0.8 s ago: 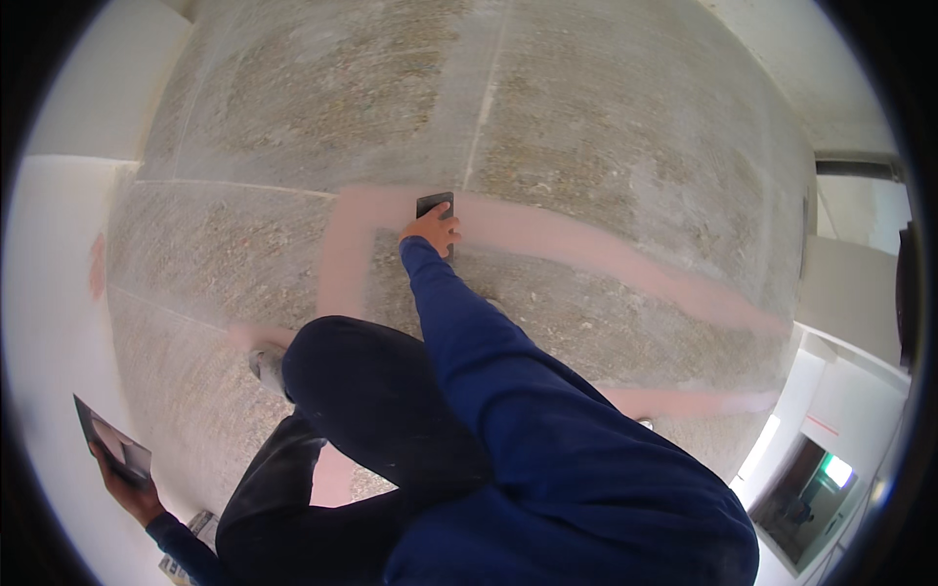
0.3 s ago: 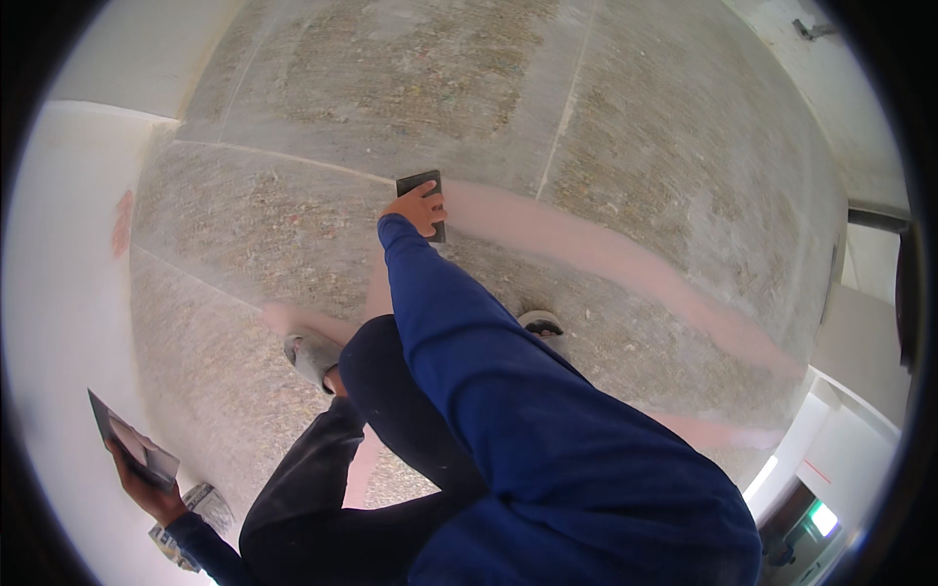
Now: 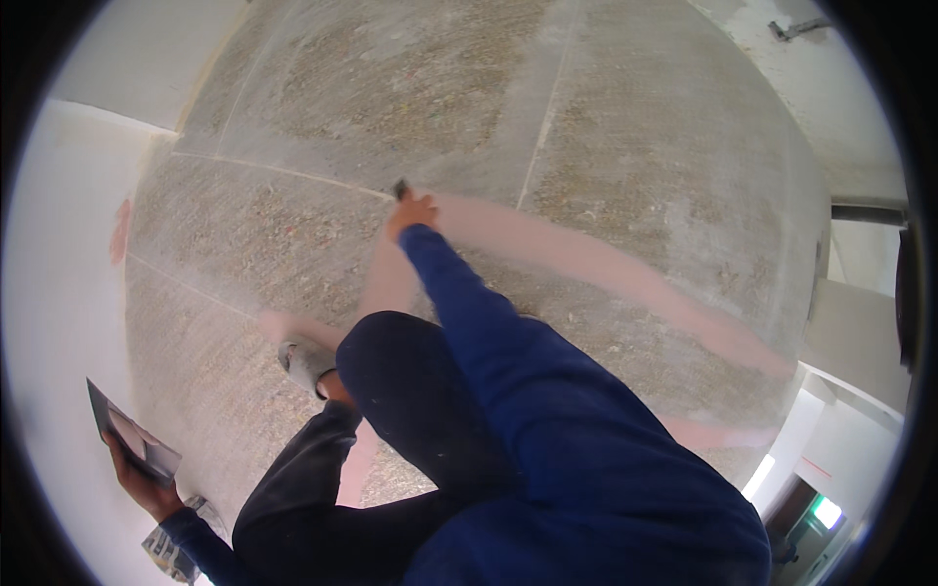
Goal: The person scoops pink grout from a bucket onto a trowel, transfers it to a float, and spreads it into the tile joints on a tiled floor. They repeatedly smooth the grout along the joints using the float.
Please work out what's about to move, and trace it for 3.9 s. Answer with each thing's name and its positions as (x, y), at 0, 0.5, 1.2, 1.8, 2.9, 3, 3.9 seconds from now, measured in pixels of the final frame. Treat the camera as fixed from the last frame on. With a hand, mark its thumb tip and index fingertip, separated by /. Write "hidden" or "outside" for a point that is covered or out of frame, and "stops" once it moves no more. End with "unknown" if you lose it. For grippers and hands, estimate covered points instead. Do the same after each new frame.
metal scraper blade with a blob of pink grout: (135, 437) (129, 434) (138, 432) (148, 492) outside outside (179, 559)
dark rectangular metal scraper blade: (403, 198) (615, 258) (398, 210) (243, 228) (416, 504) (376, 465) (225, 550)
left hand: (107, 435)/(112, 409) (105, 433)/(111, 408) (111, 429)/(119, 406) (118, 516)/(106, 464) outside outside outside/(179, 534)
right hand: (405, 216)/(417, 195) (605, 261)/(618, 259) (392, 210)/(413, 194) (278, 202)/(245, 164) (302, 520)/(299, 460) (302, 479)/(290, 426) (199, 557)/(175, 518)

